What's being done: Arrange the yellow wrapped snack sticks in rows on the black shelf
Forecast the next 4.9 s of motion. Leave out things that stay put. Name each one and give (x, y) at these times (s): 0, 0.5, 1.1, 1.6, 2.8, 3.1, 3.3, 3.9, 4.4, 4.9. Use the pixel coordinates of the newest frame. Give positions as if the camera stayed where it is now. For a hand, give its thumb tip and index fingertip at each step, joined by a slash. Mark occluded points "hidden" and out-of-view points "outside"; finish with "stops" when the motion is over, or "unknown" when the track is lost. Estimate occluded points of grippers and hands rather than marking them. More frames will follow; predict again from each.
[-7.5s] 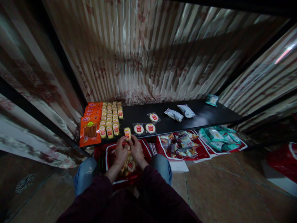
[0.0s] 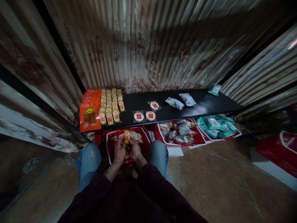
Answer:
yellow wrapped snack stick: (127, 136) (128, 132) (128, 129) (126, 129) (127, 129) (127, 130) (126, 130) (126, 130) (128, 129) (128, 128)
left hand: (123, 144)/(124, 137) (124, 138)/(125, 133) (127, 134)/(127, 131) (125, 134)/(125, 131) (125, 134)/(124, 132) (126, 134)/(125, 133) (126, 135)/(125, 134) (125, 135)/(123, 133) (126, 133)/(126, 132) (126, 134)/(125, 130)
right hand: (128, 140)/(129, 137) (130, 136)/(130, 133) (128, 136)/(130, 129) (129, 136)/(131, 129) (128, 136)/(130, 129) (127, 137)/(129, 130) (128, 136)/(128, 131) (130, 137)/(128, 133) (130, 134)/(129, 130) (130, 133)/(130, 129)

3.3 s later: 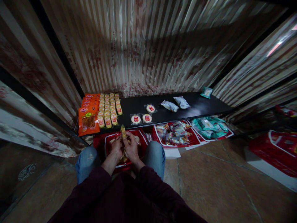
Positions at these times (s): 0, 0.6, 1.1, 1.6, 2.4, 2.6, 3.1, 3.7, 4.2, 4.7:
yellow wrapped snack stick: (123, 133) (124, 133) (125, 132) (125, 130) (125, 120) (124, 118) (122, 114) stops
left hand: (124, 137)/(123, 136) (123, 137)/(121, 135) (123, 135)/(124, 134) (123, 136)/(123, 133) (122, 127)/(123, 123) (123, 124)/(124, 119) (124, 119)/(123, 115) (124, 119)/(124, 115) (124, 119)/(124, 115) (122, 125)/(126, 117)
right hand: (125, 138)/(125, 133) (128, 139)/(126, 135) (127, 136)/(126, 132) (128, 135)/(127, 131) (127, 125)/(126, 121) (126, 122)/(125, 119) (125, 118)/(125, 114) (124, 118)/(122, 116) (126, 118)/(124, 114) (125, 109)/(124, 108)

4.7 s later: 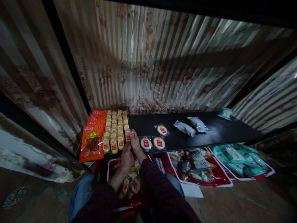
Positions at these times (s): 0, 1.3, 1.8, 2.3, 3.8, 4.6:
left hand: (130, 152)/(134, 142) (130, 157)/(133, 145) (133, 177)/(136, 170) (122, 197)/(126, 195) (124, 183)/(123, 180) (126, 186)/(124, 183)
right hand: (133, 132)/(132, 129) (132, 135)/(132, 132) (133, 160)/(130, 155) unknown

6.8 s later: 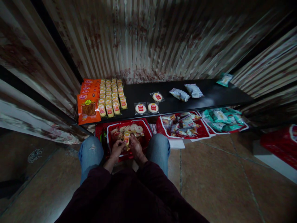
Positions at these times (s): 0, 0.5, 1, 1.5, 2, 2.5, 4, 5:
yellow wrapped snack stick: (127, 139) (128, 136) (130, 133) (132, 131) (129, 130) (126, 129) (128, 128) (128, 123)
left hand: (126, 142)/(123, 144) (128, 139)/(125, 143) (129, 137)/(127, 139) (129, 136)/(129, 136) (130, 135)/(129, 134) (127, 133)/(126, 132) (126, 135)/(126, 132) (126, 132)/(127, 126)
right hand: (131, 138)/(129, 135) (131, 138)/(130, 135) (133, 136)/(131, 133) (134, 136)/(135, 132) (130, 137)/(132, 132) (132, 140)/(130, 133) (130, 136)/(131, 132) (132, 129)/(130, 124)

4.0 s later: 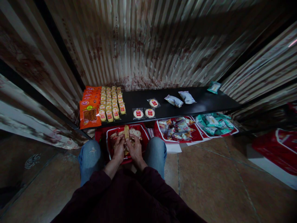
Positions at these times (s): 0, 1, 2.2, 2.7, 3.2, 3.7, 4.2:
yellow wrapped snack stick: (127, 132) (127, 127) (124, 114) (124, 112) (124, 112) (123, 111) (123, 109)
left hand: (125, 138)/(124, 136) (125, 136)/(125, 130) (123, 121)/(123, 115) (122, 120)/(124, 115) (122, 122)/(125, 115) (122, 124)/(124, 115) (125, 123)/(126, 113)
right hand: (128, 139)/(129, 136) (130, 133)/(128, 129) (127, 119)/(125, 115) (127, 118)/(126, 114) (127, 118)/(126, 114) (128, 112)/(128, 108) (125, 108)/(125, 106)

